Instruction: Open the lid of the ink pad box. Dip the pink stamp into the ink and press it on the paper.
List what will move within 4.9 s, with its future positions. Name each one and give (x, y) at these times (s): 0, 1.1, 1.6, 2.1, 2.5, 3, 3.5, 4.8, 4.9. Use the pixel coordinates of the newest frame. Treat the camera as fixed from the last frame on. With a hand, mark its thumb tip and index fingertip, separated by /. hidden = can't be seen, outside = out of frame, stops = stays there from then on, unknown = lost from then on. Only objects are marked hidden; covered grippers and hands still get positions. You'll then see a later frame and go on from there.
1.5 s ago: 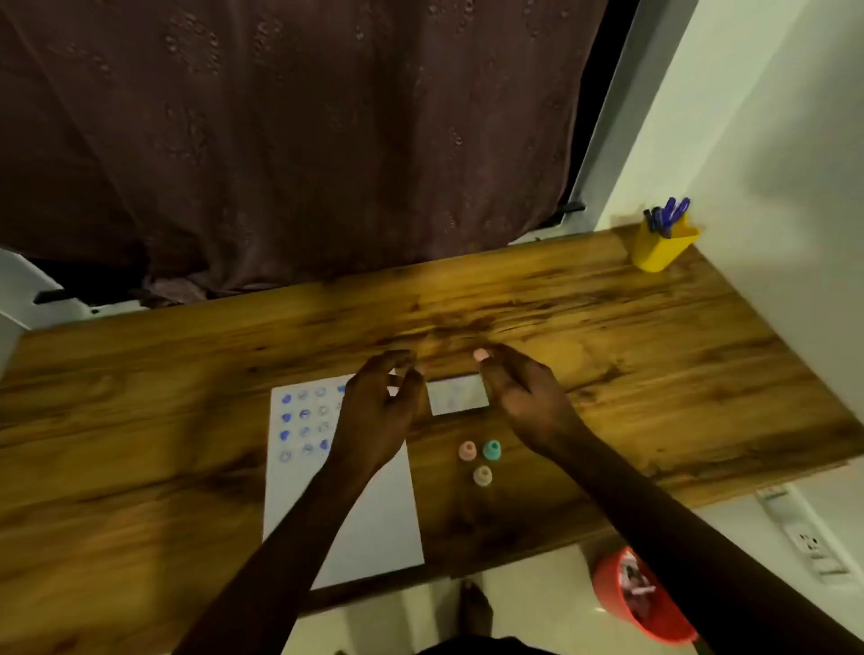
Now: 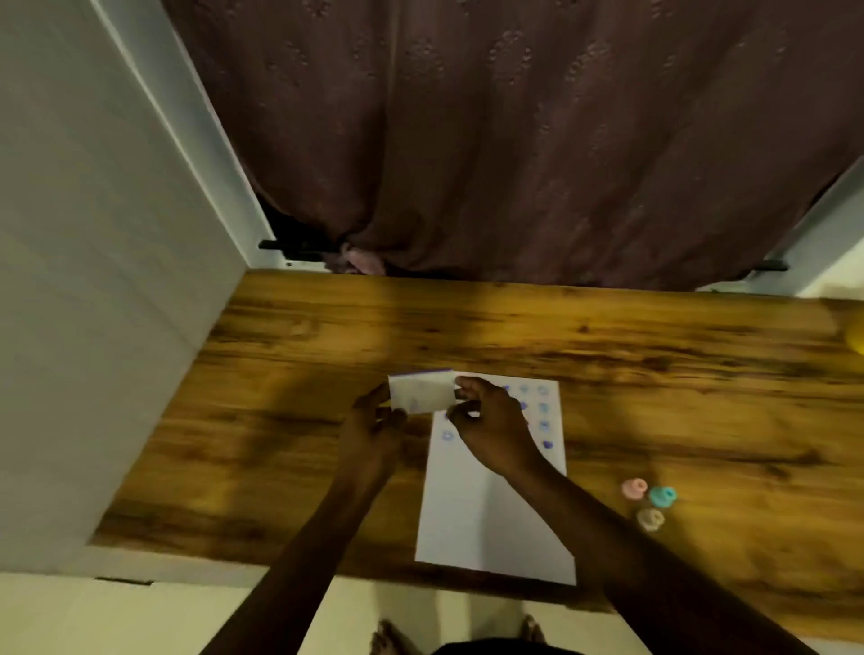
ink pad box with white lid: (423, 392) (368, 456) (372, 452) (364, 438) (363, 439) (379, 443) (357, 438) stops
pink stamp: (635, 488) (635, 488) (635, 488) (635, 488) (635, 488) (635, 488) hidden (541, 457) (526, 458)
left hand: (402, 415)/(395, 384) (348, 485)/(354, 446) (346, 453)/(356, 436) (339, 409)/(348, 402) (347, 420)/(346, 395) (380, 425)/(383, 399) (524, 483)/(520, 456) (537, 466)/(530, 430) (521, 467)/(517, 436)
right hand: (449, 411)/(453, 379) (385, 476)/(385, 444) (378, 466)/(384, 446) (384, 452)/(383, 462) (387, 460)/(389, 460) (413, 456)/(418, 445) (576, 471)/(577, 451) (553, 441)/(545, 440) (536, 443)/(530, 444)

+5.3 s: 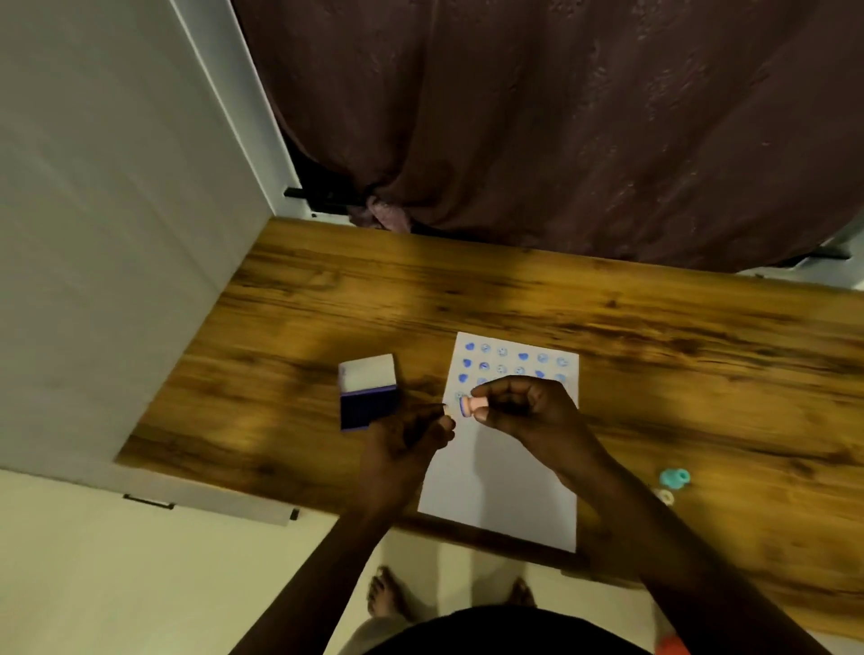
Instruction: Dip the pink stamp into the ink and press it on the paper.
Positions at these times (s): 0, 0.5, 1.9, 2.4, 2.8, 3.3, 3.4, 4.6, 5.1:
pink stamp: (474, 404) (368, 406) (374, 394) (461, 412) (455, 414) (456, 413) (457, 412) (582, 444) (703, 446)
pink stamp cap: (447, 420) (312, 431) (322, 430) (358, 438) (361, 433) (374, 421) (379, 423) (575, 440) hidden
left hand: (446, 419)/(447, 412) (311, 439)/(314, 432) (322, 443)/(325, 427) (358, 445)/(358, 429) (362, 439)/(363, 425) (378, 432)/(374, 408) (382, 434)/(379, 412) (574, 445)/(582, 416) (624, 468)/(631, 447)
right hand: (474, 413)/(473, 392) (363, 409)/(370, 400) (367, 393)/(376, 392) (451, 415)/(462, 405) (447, 417)/(460, 407) (445, 415)/(458, 403) (449, 411)/(461, 406) (586, 440)/(583, 447) (705, 443)/(709, 449)

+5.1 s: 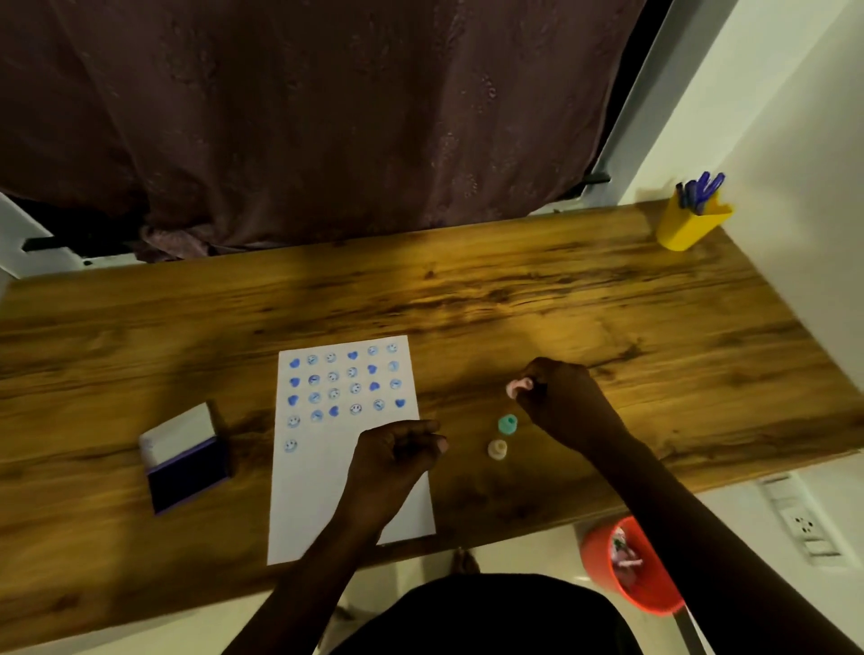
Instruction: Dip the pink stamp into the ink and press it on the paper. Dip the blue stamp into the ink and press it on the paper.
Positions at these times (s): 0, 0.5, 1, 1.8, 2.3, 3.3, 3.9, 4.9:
pink stamp: (518, 388) (555, 393) stops
blue stamp: (508, 424) (508, 424) (506, 425) (347, 430) (262, 438) (204, 473) (200, 474) (306, 433)
blue stamp cap: hidden hidden hidden (340, 432) (218, 476) (107, 521) (107, 509) (171, 501)
left hand: (445, 441)/(442, 420) (451, 444)/(454, 425) (449, 449)/(452, 432) (341, 442)/(331, 407) (214, 488)/(220, 474) (103, 529)/(114, 511) (102, 521)/(114, 499) (173, 514)/(168, 491)
right hand: (516, 386)/(521, 390) (553, 393)/(559, 392) (511, 433)/(494, 410) (356, 429)/(353, 426) (253, 449)/(260, 432) (203, 481)/(203, 465) (200, 478)/(196, 457) (295, 445)/(308, 423)

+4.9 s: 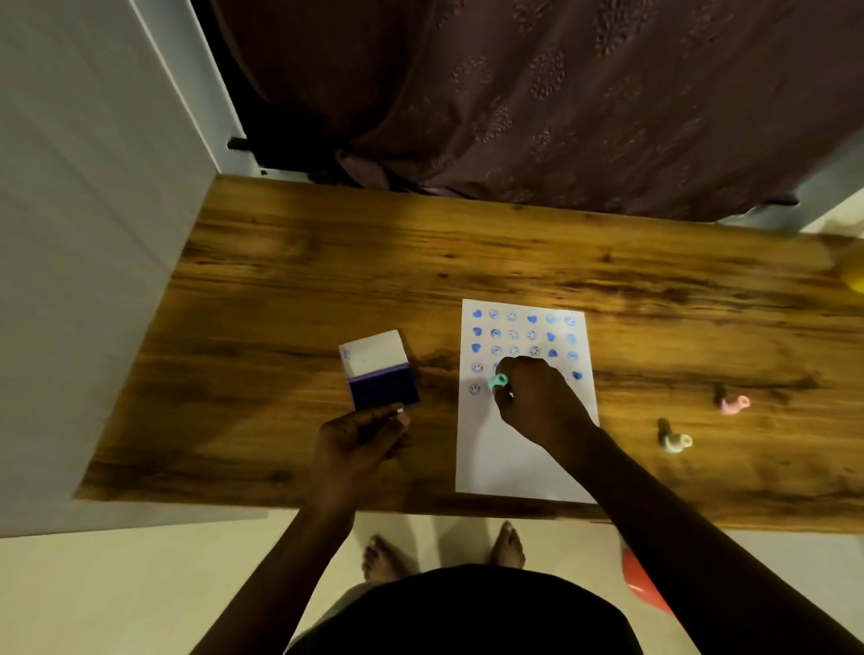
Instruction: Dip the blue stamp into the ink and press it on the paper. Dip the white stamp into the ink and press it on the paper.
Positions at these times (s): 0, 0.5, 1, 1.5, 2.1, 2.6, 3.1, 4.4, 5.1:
blue stamp: (497, 382) (494, 387) (500, 385) (576, 394) (654, 427) (736, 430) (759, 412) stops
white stamp: (678, 442) (678, 442) (678, 442) (678, 442) (678, 442) (678, 442) (678, 442) (624, 423) (467, 387)
blue stamp cap: (401, 412) (405, 407) (424, 403) (523, 407) (652, 427) hidden hidden hidden hidden
white stamp cap: hidden hidden hidden hidden hidden hidden hidden (637, 426) (444, 429)
left hand: (403, 424)/(398, 403) (407, 420)/(402, 399) (429, 414)/(425, 391) (525, 406)/(521, 382) (647, 417)/(665, 398) (710, 435)/(700, 416) (677, 442)/(688, 428) (631, 427)/(637, 397) (444, 426)/(434, 409)
right hand: (491, 391)/(500, 373) (487, 399)/(496, 381) (492, 385)/(502, 371) (580, 399)/(572, 385) (664, 435)/(650, 421) (742, 435)/(745, 430) (764, 417)/(769, 413) (646, 415)/(646, 423) (471, 398)/(467, 380)

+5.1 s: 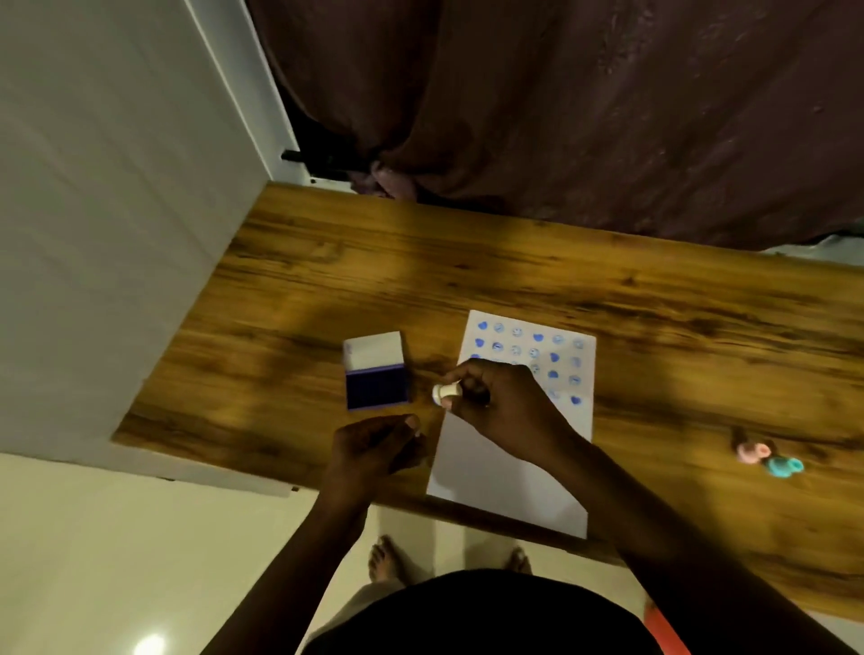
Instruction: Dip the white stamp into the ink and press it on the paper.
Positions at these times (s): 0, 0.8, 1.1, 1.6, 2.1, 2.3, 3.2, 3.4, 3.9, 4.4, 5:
white stamp: (447, 392) (357, 379) (357, 382) (358, 380) (431, 372) (509, 389) (505, 402) (505, 403) (534, 375) (566, 463) (652, 490)
white stamp cap: (413, 427) (312, 427) (313, 424) (311, 414) (363, 423) (388, 425) (414, 417) (419, 417) (437, 434) (542, 457) (644, 485)
left hand: (411, 423)/(409, 407) (311, 426)/(320, 430) (312, 424)/(321, 428) (311, 417)/(318, 417) (363, 430)/(366, 422) (389, 432)/(390, 423) (413, 425)/(413, 416) (420, 425)/(419, 417) (434, 448)/(438, 432) (541, 460)/(547, 443) (639, 494)/(651, 469)
right hand: (440, 400)/(442, 383) (354, 378)/(354, 364) (363, 395)/(357, 373) (358, 380)/(361, 371) (419, 372)/(430, 373) (499, 391)/(510, 391) (492, 413)/(508, 393) (492, 412)/(508, 396) (529, 377)/(535, 377) (568, 466)/(562, 452) (666, 495)/(653, 492)

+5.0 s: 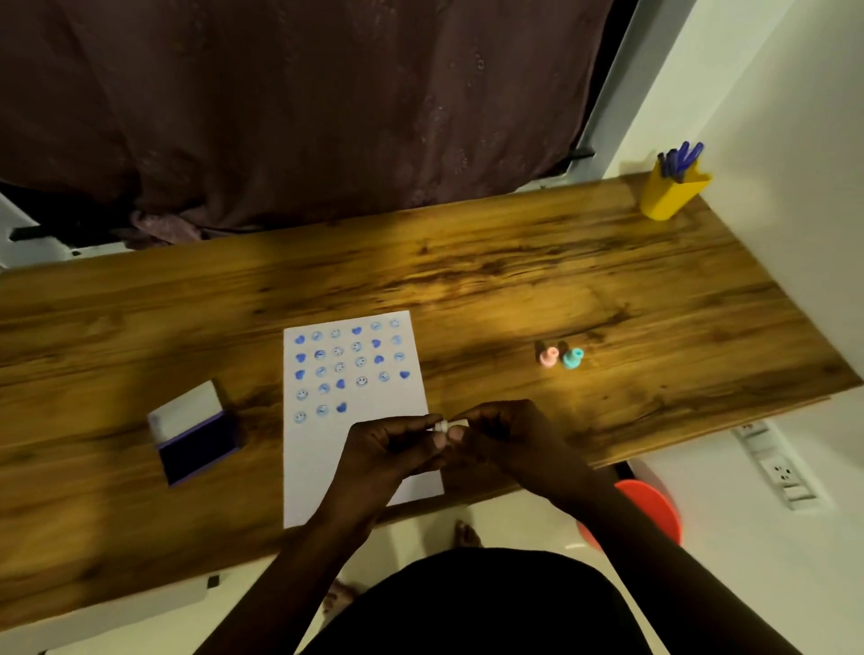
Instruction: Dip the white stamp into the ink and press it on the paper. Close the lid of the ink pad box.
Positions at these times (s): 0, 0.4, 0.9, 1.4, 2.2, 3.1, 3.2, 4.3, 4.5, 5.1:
ink pad box with white lid: (193, 432) (193, 432) (193, 432) (193, 432) (193, 432) (196, 429) (196, 430) (197, 451) (194, 454) (197, 459)
white stamp: (452, 428) (561, 381) stops
left hand: (441, 437)/(444, 411) (474, 426)/(474, 407) (466, 426)/(467, 414) (389, 416)/(386, 402) (167, 469)/(161, 454) (150, 454)/(156, 443) (148, 456)/(156, 443) (142, 472)/(151, 454) (139, 470)/(153, 458) (154, 477)/(155, 465)
right hand: (457, 429)/(451, 430) (560, 384)/(566, 383) (563, 378)/(569, 375) (460, 386)/(466, 382) (240, 399)/(250, 399) (214, 405)/(216, 395) (213, 406)/(214, 394) (233, 424)/(220, 422) (232, 428)/(218, 425) (221, 436)/(212, 425)

